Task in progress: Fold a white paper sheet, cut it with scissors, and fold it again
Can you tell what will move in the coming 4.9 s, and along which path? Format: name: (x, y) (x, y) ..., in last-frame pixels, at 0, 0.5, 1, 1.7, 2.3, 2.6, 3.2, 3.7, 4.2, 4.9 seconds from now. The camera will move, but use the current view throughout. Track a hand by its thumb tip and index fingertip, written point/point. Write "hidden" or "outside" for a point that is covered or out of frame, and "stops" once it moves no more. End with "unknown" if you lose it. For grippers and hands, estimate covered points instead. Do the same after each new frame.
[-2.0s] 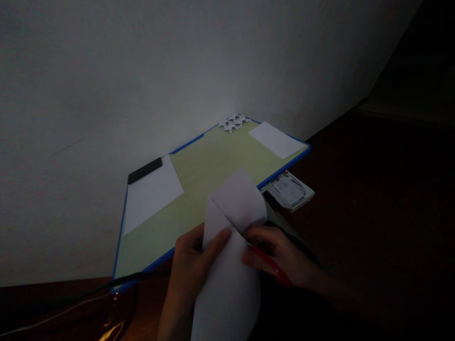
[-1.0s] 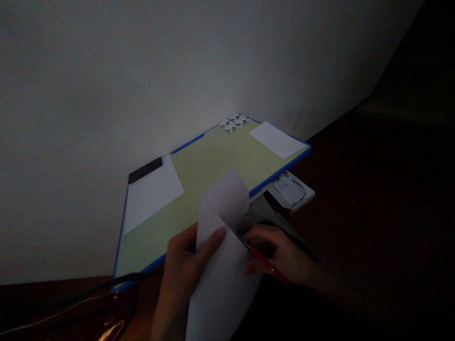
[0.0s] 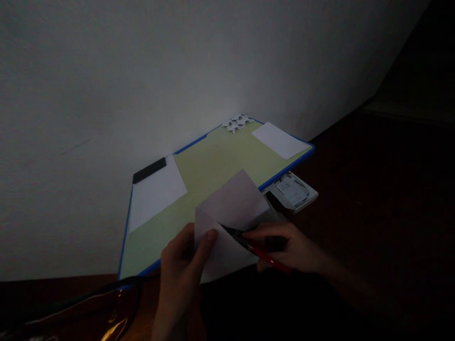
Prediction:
red-handled scissors: (259, 252) (271, 245) (269, 243) (266, 244) (255, 248) (252, 246) (250, 246) (250, 246) (246, 242) (249, 250)
white paper sheet: (225, 242) (221, 240) (220, 240) (222, 240) (226, 243) (226, 243) (226, 243) (226, 253) (225, 253) (224, 267)
left hand: (213, 232)/(213, 235) (207, 228)/(207, 230) (207, 225)/(206, 228) (208, 226)/(209, 231) (213, 225)/(215, 231) (215, 227)/(218, 235) (219, 225)/(221, 231) (221, 225)/(218, 246) (225, 234)/(215, 241) (221, 234)/(218, 253)
right hand: (253, 269)/(242, 239) (268, 265)/(250, 232) (263, 254)/(248, 231) (255, 260)/(245, 236) (240, 260)/(229, 235) (236, 253)/(230, 235) (235, 255)/(226, 238) (233, 258)/(229, 239) (228, 251)/(227, 241) (235, 266)/(231, 249)

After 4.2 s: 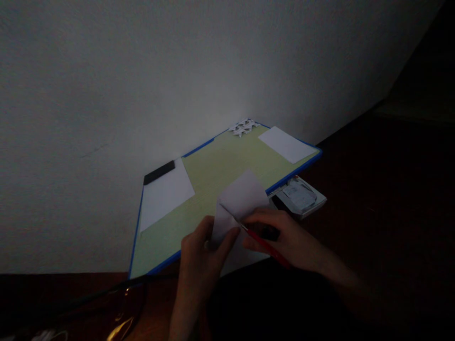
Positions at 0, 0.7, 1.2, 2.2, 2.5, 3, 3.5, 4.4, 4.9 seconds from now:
red-handled scissors: (256, 237) (260, 245) (259, 242) (259, 248) (261, 253) (258, 246) (255, 245) (240, 252) (236, 257)
white paper sheet: (235, 248) (234, 260) (236, 265) (231, 257) (235, 265) (236, 249) (236, 246) (219, 253) (214, 256)
left hand: (234, 229)/(225, 237) (231, 229)/(228, 248) (238, 234)/(228, 240) (233, 228)/(228, 243) (234, 233)/(233, 235) (230, 226)/(227, 241) (223, 221)/(220, 249) (208, 225)/(207, 249) (205, 227)/(206, 251)
right hand: (239, 245)/(237, 236) (246, 258)/(241, 244) (240, 247)/(237, 239) (244, 259)/(240, 235) (248, 277)/(241, 242) (243, 260)/(240, 238) (239, 262)/(238, 238) (221, 269)/(228, 241) (218, 269)/(225, 247)

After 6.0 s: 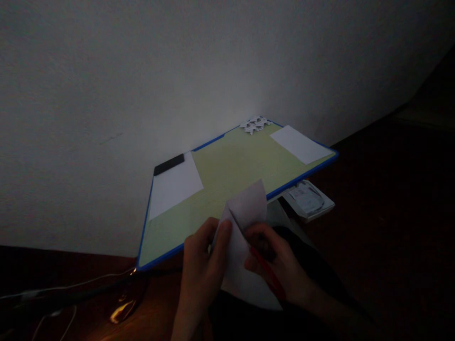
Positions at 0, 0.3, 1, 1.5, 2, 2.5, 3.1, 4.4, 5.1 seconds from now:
red-handled scissors: (259, 258) (254, 260) (266, 253) (267, 246) (274, 241) (269, 250) (265, 253) (258, 253) (259, 254)
white paper sheet: (237, 263) (235, 278) (230, 256) (231, 247) (229, 246) (231, 248) (234, 247) (239, 251) (240, 256)
left hand: (229, 223)/(226, 248) (226, 226)/(223, 250) (217, 226)/(219, 240) (220, 227)/(220, 231) (216, 220)/(215, 222) (222, 222)/(220, 221) (223, 224)/(228, 231) (228, 230)/(237, 244) (233, 230)/(239, 246)
right hand: (238, 268)/(245, 244) (233, 272)/(244, 248) (252, 263)/(244, 243) (256, 274)/(248, 237) (268, 256)/(248, 230) (256, 259)/(247, 239) (250, 264)/(238, 240) (242, 270)/(231, 242) (243, 269)/(229, 241)

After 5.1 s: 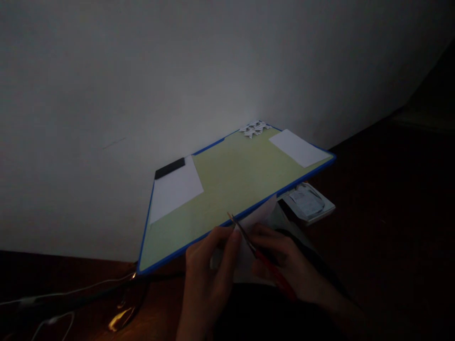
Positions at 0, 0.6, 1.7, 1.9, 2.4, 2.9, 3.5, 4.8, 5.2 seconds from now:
red-handled scissors: (262, 258) (260, 254) (247, 234) (238, 211) (233, 200) (239, 198) (244, 199) (222, 172) (248, 155)
white paper sheet: (244, 260) (241, 261) (232, 251) (226, 243) (221, 235) (226, 236) (228, 238) (210, 212) (200, 212)
left hand: (237, 235)/(243, 250) (237, 229)/(242, 244) (227, 204)/(229, 216) (222, 186)/(222, 197) (217, 175)/(218, 187) (219, 177)/(218, 186) (221, 177)/(217, 184) (214, 157)/(209, 161) (194, 155)/(190, 160)
right hand: (247, 272)/(233, 246) (244, 261)/(238, 260) (225, 228)/(232, 238) (219, 205)/(232, 219) (216, 192)/(225, 206) (218, 195)/(232, 208) (226, 189)/(236, 208) (207, 160)/(217, 179) (229, 155)/(232, 150)

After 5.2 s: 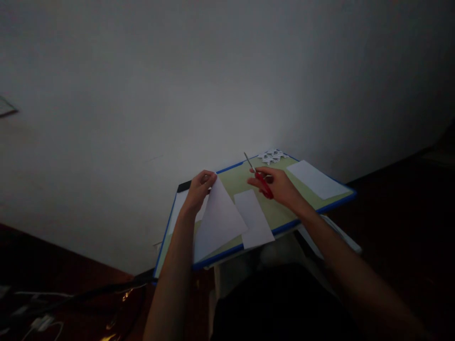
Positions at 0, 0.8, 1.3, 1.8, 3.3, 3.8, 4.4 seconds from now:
red-handled scissors: (261, 180) (249, 172) (244, 175) stops
white paper sheet: (217, 224) (212, 221) stops
white paper strip: (253, 218) (253, 218) (247, 217) (256, 211) (309, 177) stops
left hand: (219, 176)/(214, 179) (210, 178)/(209, 180) (204, 176)/(204, 179) stops
right hand: (246, 179)/(249, 174) (247, 174)/(248, 168) (264, 268)/(239, 240) (282, 224)/(264, 224) (336, 188)/(324, 184) (328, 187)/(326, 180) (315, 191)/(319, 183)

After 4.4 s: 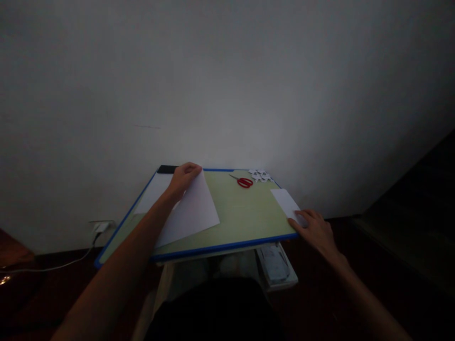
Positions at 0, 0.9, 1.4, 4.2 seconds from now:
white paper sheet: (192, 212) (196, 206) (199, 190) (220, 182)
left hand: (204, 169)/(200, 172) (194, 159)/(193, 165) (196, 169)/(194, 167) (206, 178)/(206, 177)
right hand: (291, 218)/(295, 213) (199, 182)/(202, 185) (209, 183)/(208, 182) (227, 173)/(225, 173)

